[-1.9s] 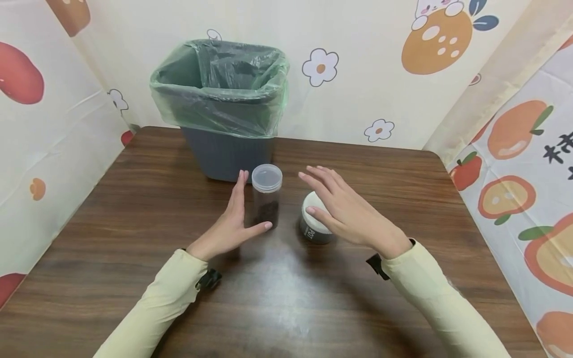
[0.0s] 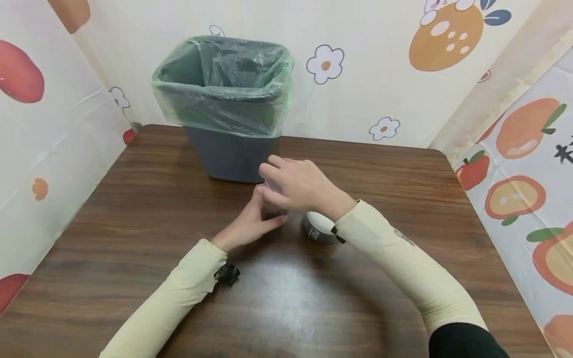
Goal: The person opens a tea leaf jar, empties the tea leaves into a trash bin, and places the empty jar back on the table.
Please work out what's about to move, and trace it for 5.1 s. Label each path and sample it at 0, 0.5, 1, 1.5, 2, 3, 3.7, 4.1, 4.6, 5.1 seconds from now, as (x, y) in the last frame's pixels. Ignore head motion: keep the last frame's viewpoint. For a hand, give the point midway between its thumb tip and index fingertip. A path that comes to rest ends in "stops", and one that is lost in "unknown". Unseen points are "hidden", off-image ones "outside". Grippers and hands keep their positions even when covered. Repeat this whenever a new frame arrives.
clear plastic tea jar: (272, 205) (279, 212) (287, 215) (290, 220) (291, 219) (291, 222) (292, 223) (291, 224) stops
translucent round jar lid: (272, 183) (290, 193) (303, 197) (315, 210) (316, 209) (317, 212) (317, 214) (316, 215) (316, 221) (313, 220)
left hand: (281, 202) (288, 213) (296, 220) (293, 223) (292, 223) (292, 225) (292, 227) stops
right hand: (266, 184) (284, 192) (297, 200) (302, 213) (311, 214) (309, 215) (309, 211) (309, 219) (307, 227) (305, 223)

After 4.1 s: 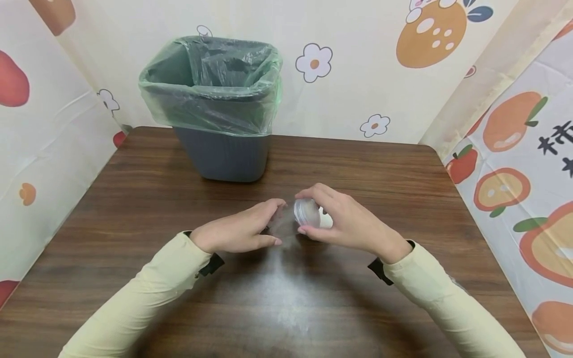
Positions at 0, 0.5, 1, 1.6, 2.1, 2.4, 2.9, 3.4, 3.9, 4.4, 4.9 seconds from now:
translucent round jar lid: (306, 212) (306, 218) (303, 217) (303, 218) (303, 217) (302, 219) (304, 221) (318, 215) (352, 203) (372, 202) (369, 212)
right hand: (299, 216) (297, 224) (295, 220) (297, 214) (299, 219) (301, 221) (306, 223) (317, 217) (347, 205) (374, 203) (370, 217)

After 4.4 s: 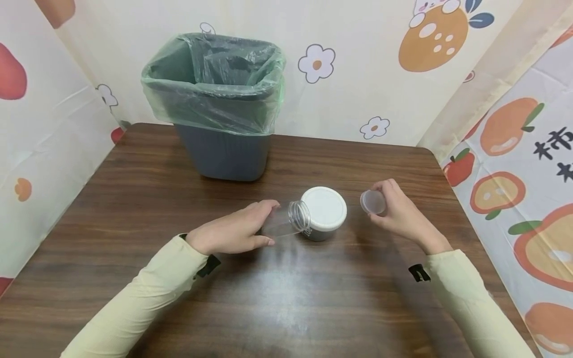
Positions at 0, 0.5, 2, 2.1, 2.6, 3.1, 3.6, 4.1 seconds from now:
clear plastic tea jar: (279, 221) (278, 221) (257, 218) (249, 214) (221, 195) (183, 154) (146, 85) (145, 40)
translucent round jar lid: (372, 203) (369, 213) (366, 222) stops
left hand: (275, 225) (273, 226) (253, 221) (246, 219) (221, 203) (189, 156) (151, 79) (151, 26)
right hand: (374, 204) (369, 218) (370, 211) (371, 199) (338, 159) (304, 110) (294, 75) (266, 72)

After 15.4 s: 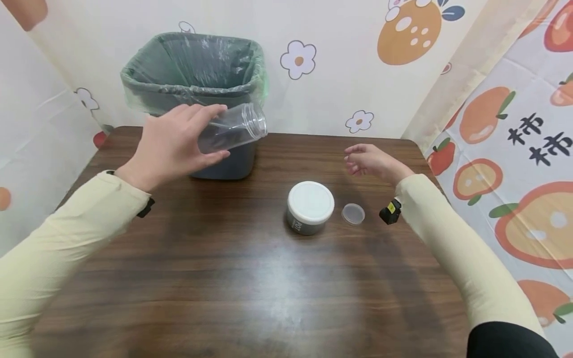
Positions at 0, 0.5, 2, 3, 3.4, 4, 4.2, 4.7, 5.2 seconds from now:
clear plastic tea jar: (228, 129) (239, 159) (265, 191) (265, 184) (269, 188) (272, 191) (272, 190) (268, 189) (267, 190)
translucent round jar lid: (354, 213) (354, 213) (296, 186) (290, 181) (294, 186) (297, 189) (296, 189) (292, 186) (291, 189)
left hand: (223, 130) (233, 160) (262, 197) (262, 186) (265, 189) (270, 192) (270, 192) (266, 191) (265, 191)
right hand: (348, 156) (351, 186) (299, 187) (289, 179) (296, 173) (299, 193) (297, 190) (296, 181) (294, 191)

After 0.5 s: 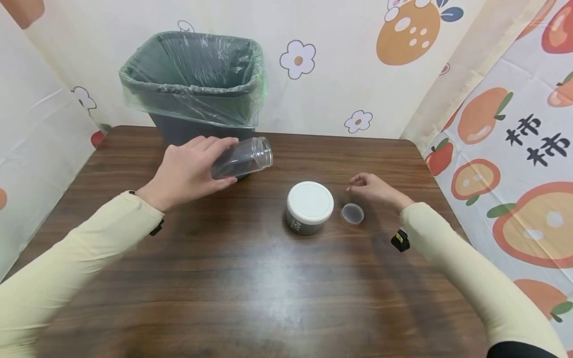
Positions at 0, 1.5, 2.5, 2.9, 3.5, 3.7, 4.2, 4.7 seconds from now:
clear plastic tea jar: (238, 159) (265, 191) (265, 184) (268, 188) (272, 191) (272, 190) (268, 189) (267, 190)
translucent round jar lid: (353, 213) (296, 186) (289, 181) (293, 186) (297, 189) (296, 189) (292, 186) (290, 189)
left hand: (232, 160) (261, 197) (261, 186) (264, 189) (269, 192) (269, 192) (266, 191) (264, 191)
right hand: (350, 186) (298, 187) (289, 180) (296, 173) (298, 193) (296, 190) (296, 181) (294, 191)

